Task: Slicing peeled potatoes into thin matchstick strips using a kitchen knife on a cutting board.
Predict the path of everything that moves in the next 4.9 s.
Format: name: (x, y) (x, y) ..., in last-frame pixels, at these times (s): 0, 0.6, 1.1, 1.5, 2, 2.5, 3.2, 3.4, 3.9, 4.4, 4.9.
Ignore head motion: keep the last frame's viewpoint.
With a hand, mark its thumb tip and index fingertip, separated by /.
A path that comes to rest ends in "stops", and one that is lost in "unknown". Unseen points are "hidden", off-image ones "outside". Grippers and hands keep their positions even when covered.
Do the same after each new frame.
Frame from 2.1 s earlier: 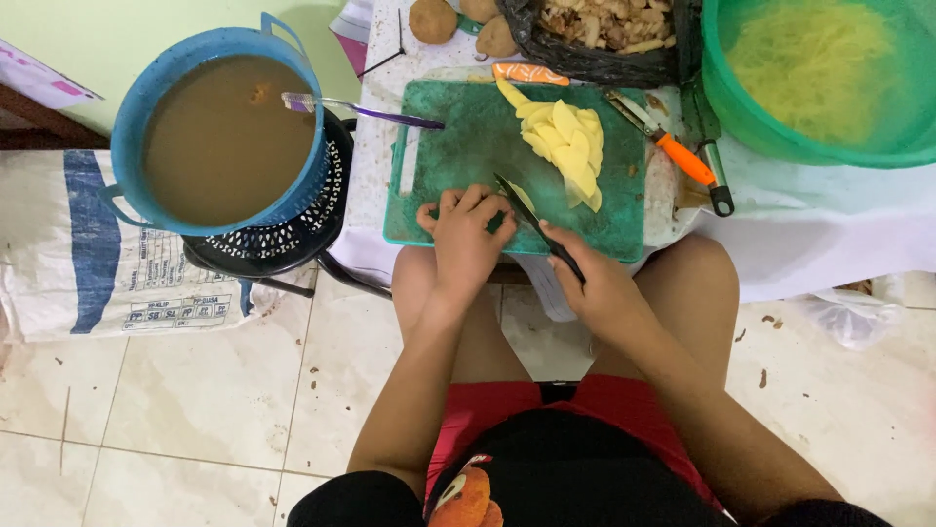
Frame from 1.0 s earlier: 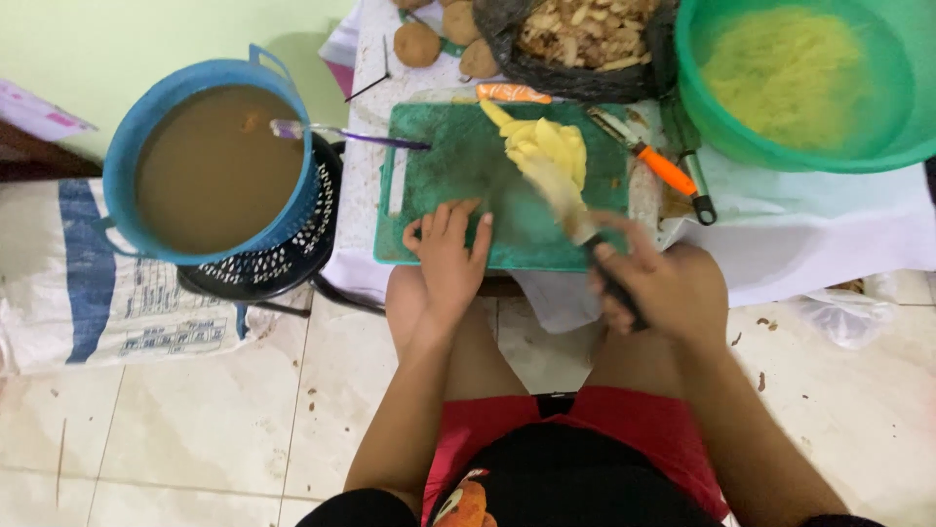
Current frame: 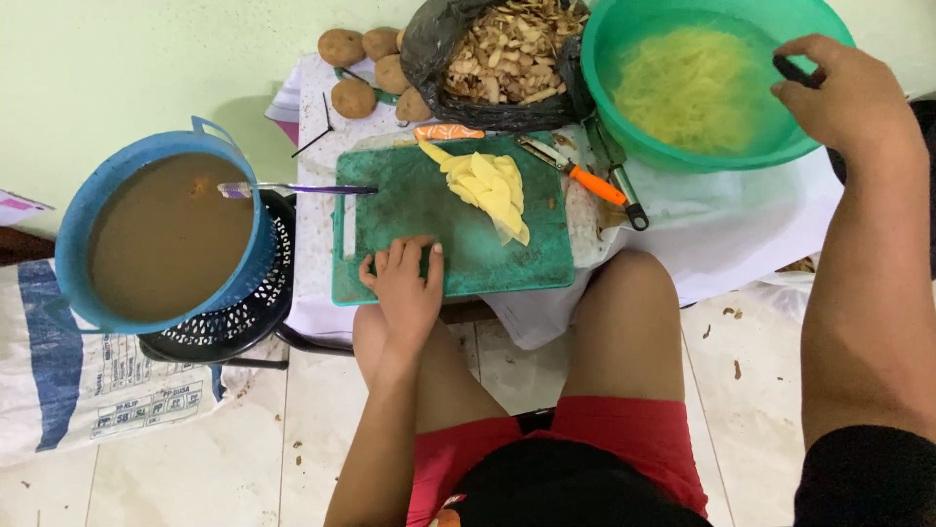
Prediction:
black-handled kitchen knife: (790, 69) (558, 161) (552, 196) (500, 260) (487, 268) (486, 268) (479, 265) (473, 256) (487, 270) (476, 265) (487, 276)
small potato slice: hidden hidden (479, 198) (451, 248) (452, 249) (458, 251) (450, 249) stops
left hand: (435, 251)/(431, 243) (490, 206)/(473, 197) (499, 189)/(488, 193) (444, 240)/(439, 255) (450, 253)/(453, 249) (462, 261)/(456, 250) (455, 255)/(454, 255) stops
right hand: (785, 94)/(787, 56) (577, 200)/(572, 170) (570, 225)/(566, 202) (520, 289)/(510, 262) (508, 300)/(494, 260) (508, 304)/(493, 265) (507, 303)/(489, 267) (498, 292)/(482, 258) (520, 308)/(501, 272) (501, 301)/(483, 268) (517, 310)/(497, 275)

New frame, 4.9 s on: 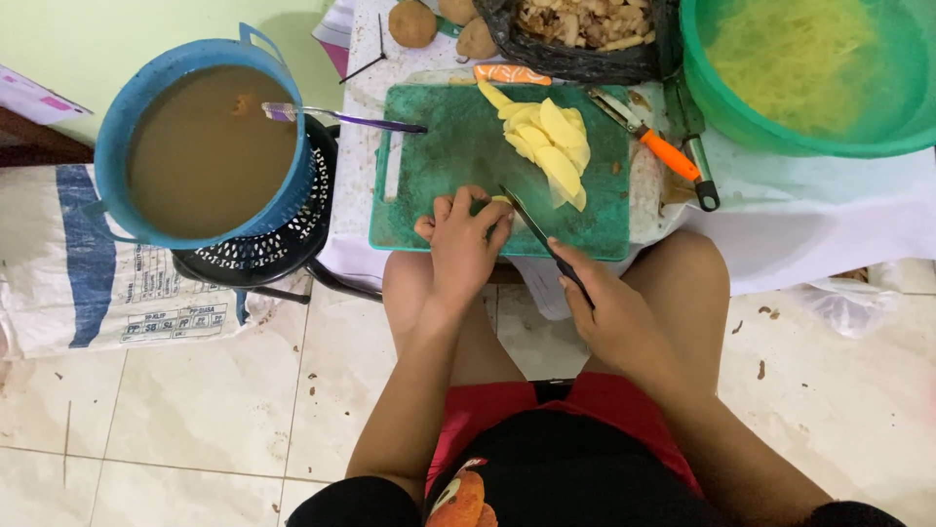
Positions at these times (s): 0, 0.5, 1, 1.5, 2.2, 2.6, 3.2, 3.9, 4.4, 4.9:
black-handled kitchen knife: (544, 243) (549, 253) (544, 245) (555, 264) (529, 229) (551, 252) (528, 230) (518, 220) (546, 249) (512, 216)
right hand: (572, 284)/(554, 243) (571, 295)/(556, 253) (566, 285)/(552, 244) (579, 310)/(566, 270) (550, 268)/(537, 230) (575, 292)/(559, 253) (551, 273)/(538, 231) (541, 262)/(526, 224) (570, 287)/(554, 246) (535, 255)/(522, 219)

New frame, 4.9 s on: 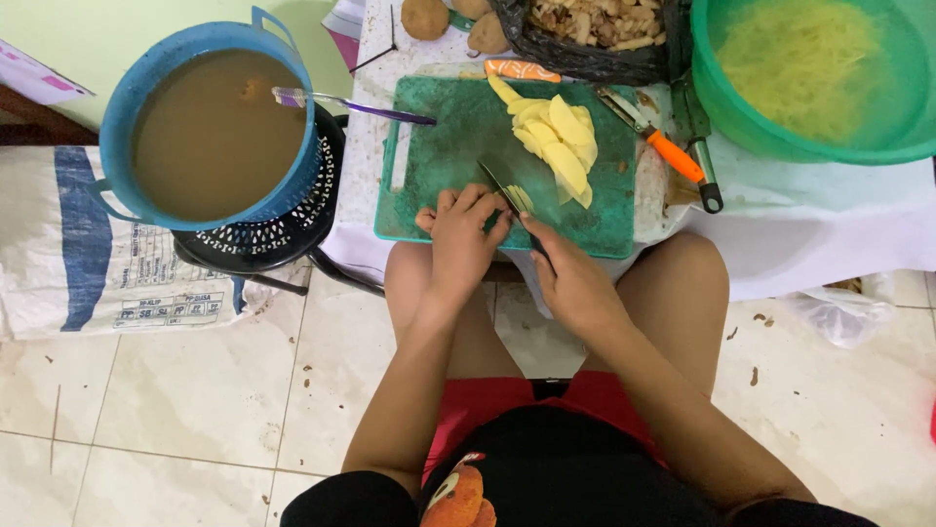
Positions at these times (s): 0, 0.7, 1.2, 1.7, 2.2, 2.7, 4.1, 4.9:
black-handled kitchen knife: (518, 214) (537, 239) (547, 255) (527, 232) (572, 266) (534, 249) (846, 34) (628, 235)
left hand: (506, 212)/(505, 213) (506, 213)/(505, 212) (507, 210)/(504, 210) (503, 208)/(502, 209) (506, 206)/(504, 210) (507, 205)/(504, 208) (490, 204)/(494, 200) (501, 188)/(506, 199)
right hand: (540, 252)/(528, 217) (556, 278)/(542, 239) (568, 293)/(554, 252) (545, 274)/(534, 236) (595, 301)/(587, 258) (548, 272)/(544, 240) (832, 84)/(856, 31) (650, 255)/(647, 232)

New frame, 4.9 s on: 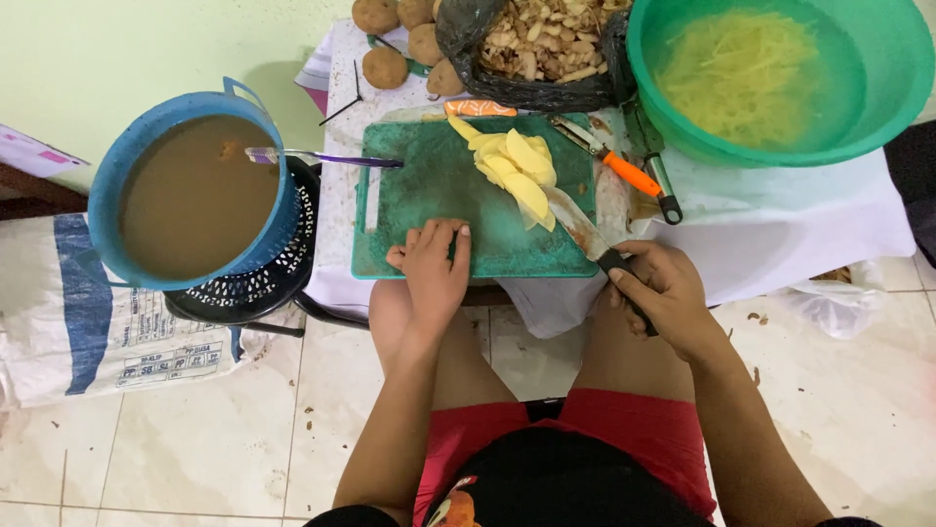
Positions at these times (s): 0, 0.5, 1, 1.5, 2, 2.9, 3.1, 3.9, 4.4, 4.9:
black-handled kitchen knife: (597, 250) (569, 260) (530, 251) (521, 252) (528, 259) (539, 275) (541, 253) (508, 246) (529, 259) (515, 249)
long half-moon potato slice: hidden (494, 219) (489, 211) (466, 211) (471, 218) (478, 227) stops
left hand: (466, 218)/(473, 228) (467, 225)/(471, 225) (476, 234)/(467, 215) (445, 227)/(440, 204) (449, 228)/(454, 210) (472, 232)/(470, 220) (472, 233)/(479, 224) (479, 237)/(483, 223) stops
right hand: (618, 268)/(615, 246) (590, 281)/(585, 261) (550, 277)/(542, 252) (548, 288)/(534, 258) (556, 292)/(538, 267) (561, 303)/(547, 269) (560, 284)/(548, 253) (527, 280)/(514, 248) (552, 293)/(536, 263) (531, 278)/(517, 246)

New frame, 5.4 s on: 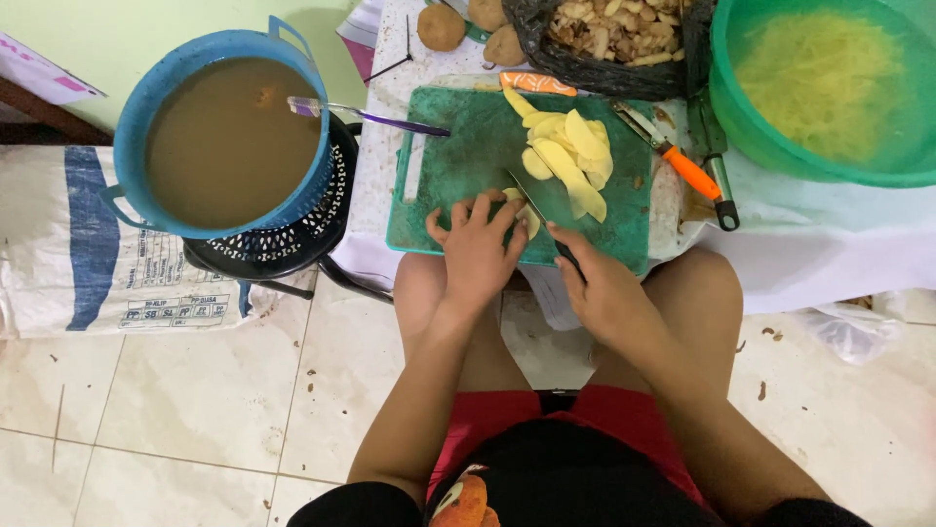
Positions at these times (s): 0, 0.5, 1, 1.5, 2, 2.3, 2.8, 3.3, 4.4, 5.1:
black-handled kitchen knife: (546, 224) (595, 285) (558, 238) (550, 231) (603, 290) (560, 236) (549, 232) (596, 284) (578, 280) (562, 243)
right hand: (563, 261)/(553, 229) (616, 315)/(599, 284) (574, 265)/(560, 238) (569, 262)/(553, 233) (625, 317)/(608, 288) (581, 268)/(562, 238) (573, 263)/(557, 236) (617, 315)/(600, 280) (596, 312)/(588, 287) (577, 277)/(566, 241)

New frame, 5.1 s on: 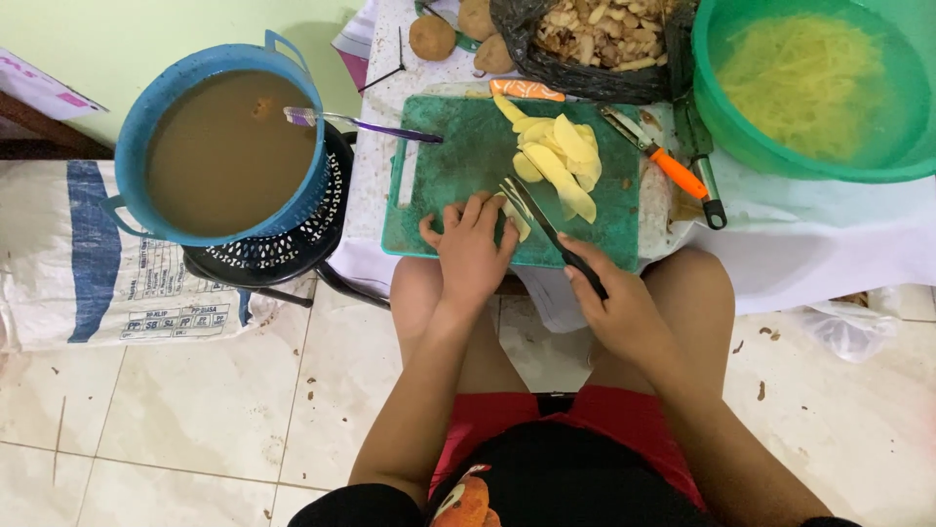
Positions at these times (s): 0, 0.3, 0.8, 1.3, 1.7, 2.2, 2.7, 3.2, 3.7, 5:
black-handled kitchen knife: (557, 240) (544, 239) (539, 232) (537, 235) (556, 255) (540, 240) (557, 270) (545, 247) (538, 241) (543, 253)
right hand: (572, 273)/(561, 238) (560, 270)/(546, 235) (557, 256)/(539, 224) (550, 267)/(540, 234) (573, 291)/(565, 261) (554, 273)/(544, 243) (579, 314)/(568, 281) (561, 281)/(547, 247) (553, 276)/(543, 244) (558, 290)/(547, 256)

